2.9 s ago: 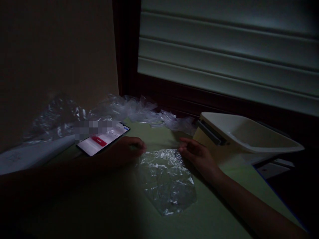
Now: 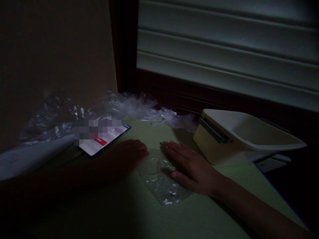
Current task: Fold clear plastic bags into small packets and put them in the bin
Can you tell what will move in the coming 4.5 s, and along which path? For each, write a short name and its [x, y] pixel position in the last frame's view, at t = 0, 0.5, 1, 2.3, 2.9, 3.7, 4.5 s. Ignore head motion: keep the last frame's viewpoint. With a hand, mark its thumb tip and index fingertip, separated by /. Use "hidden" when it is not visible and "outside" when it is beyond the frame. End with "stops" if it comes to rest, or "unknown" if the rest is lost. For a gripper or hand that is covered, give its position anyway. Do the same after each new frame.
clear plastic bag: [163, 176] [161, 182] [166, 175] [165, 179] [168, 178] [168, 180] [165, 180]
left hand: [141, 157]/[148, 157] [144, 159]/[141, 164] unknown
right hand: [171, 174]/[163, 148] [146, 180]/[147, 150] [185, 170]/[178, 153] [183, 160]/[184, 164] [182, 166]/[179, 161] [196, 171]/[183, 169] [188, 183]/[178, 171]

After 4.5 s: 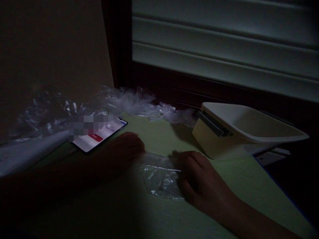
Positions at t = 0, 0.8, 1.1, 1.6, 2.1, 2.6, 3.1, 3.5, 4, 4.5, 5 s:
clear plastic bag: [161, 175] [158, 176] [159, 176] [158, 177] [160, 175] [158, 174] [156, 169] [160, 175] [165, 177] [165, 179] [166, 186]
left hand: [143, 152]/[143, 156] [141, 151]/[142, 156] [141, 152]/[142, 157] [133, 167]/[144, 167] [135, 182]/[142, 170] [134, 213]/[151, 168] [135, 210]/[149, 170] [134, 209]/[148, 171] [141, 180]/[147, 171] [140, 164]/[149, 153] [141, 170]/[155, 150]
right hand: [185, 178]/[175, 166] [177, 185]/[170, 181] [175, 186]/[170, 184] [176, 186]/[169, 182] [180, 181]/[173, 178] [175, 173]/[169, 170] [137, 200]/[144, 160] [178, 193]/[170, 160] [184, 176]/[177, 163] [185, 178]/[179, 159] [188, 188]/[187, 178]

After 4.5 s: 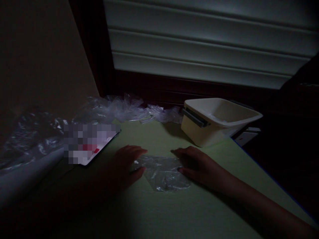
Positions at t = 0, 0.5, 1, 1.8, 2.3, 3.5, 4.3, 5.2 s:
clear plastic bag: [164, 173] [166, 178] [165, 178] [165, 176] [168, 176] [160, 172] [160, 172] [159, 166]
left hand: [140, 165]/[146, 153] [142, 170]/[151, 149] [144, 170]/[149, 171] [142, 169]/[148, 170] [139, 173]/[151, 176] [147, 237]/[159, 180] [154, 236]/[156, 179] [153, 221]/[155, 182]
right hand: [180, 168]/[173, 153] [184, 175]/[182, 167] [183, 176]/[175, 165] [185, 170]/[181, 175] [197, 177]/[176, 168] [173, 214]/[162, 171] [170, 203]/[165, 166] [172, 198]/[160, 179]

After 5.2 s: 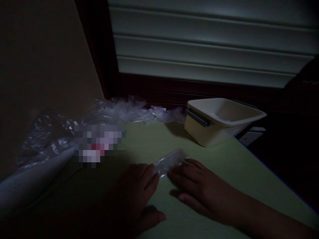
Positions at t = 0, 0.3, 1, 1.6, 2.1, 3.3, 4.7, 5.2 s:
clear plastic bag: [164, 165] [164, 170] [167, 173] [166, 170] [166, 170] [166, 163] [163, 165] [163, 163]
left hand: [161, 217]/[161, 180] [166, 227]/[168, 192] [160, 183]/[159, 186] [154, 179]/[157, 184] [157, 183]/[158, 187] [159, 168]/[157, 175] [162, 178]/[160, 183] [161, 181]/[162, 177]
right hand: [178, 195]/[166, 177] [178, 188]/[169, 175] [180, 183]/[168, 174] [182, 186]/[167, 175] [179, 185]/[170, 182] [177, 171]/[172, 157] [173, 178]/[161, 174] [174, 177]/[164, 174]

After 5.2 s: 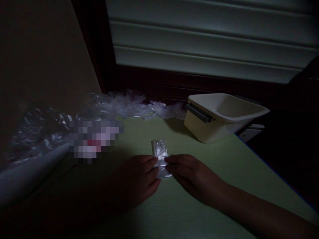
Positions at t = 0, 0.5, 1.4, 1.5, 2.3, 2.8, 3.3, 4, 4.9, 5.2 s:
clear plastic bag: [161, 159] [162, 159] [160, 161] [161, 161] [165, 165] [165, 167] [165, 171] [166, 171] [159, 173] [159, 174]
left hand: [159, 177]/[160, 174] [155, 180]/[161, 167] [155, 174]/[159, 176] [156, 177]/[160, 174] [156, 167]/[157, 170] [156, 167]/[158, 171] [155, 167]/[158, 167] [157, 165]/[160, 166] [154, 163]/[158, 158] [153, 164]/[158, 159]
right hand: [173, 174]/[162, 171] [173, 179]/[166, 170] [171, 179]/[163, 166] [171, 176]/[163, 167] [172, 171]/[166, 165] [171, 176]/[166, 172] [172, 173]/[165, 165] [172, 175]/[164, 169] [170, 186]/[158, 179] [168, 187]/[159, 179]

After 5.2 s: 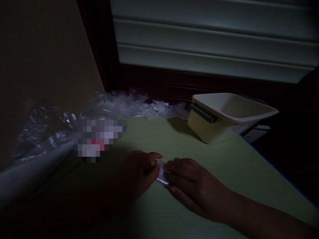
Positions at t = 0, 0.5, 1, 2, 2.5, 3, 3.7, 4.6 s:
clear plastic bag: [162, 174] [162, 171] [163, 171] [165, 165] [170, 172] [195, 157] [252, 98] [219, 109]
left hand: [156, 164]/[161, 159] [161, 175]/[161, 177] [158, 174]/[157, 182] [158, 161]/[157, 165] unknown
right hand: [172, 188]/[162, 179] [172, 190]/[164, 180] [172, 190]/[163, 185] [181, 160]/[175, 161] [176, 169]/[178, 175] [208, 153]/[202, 158] [249, 97]/[243, 102] [219, 107]/[218, 104]

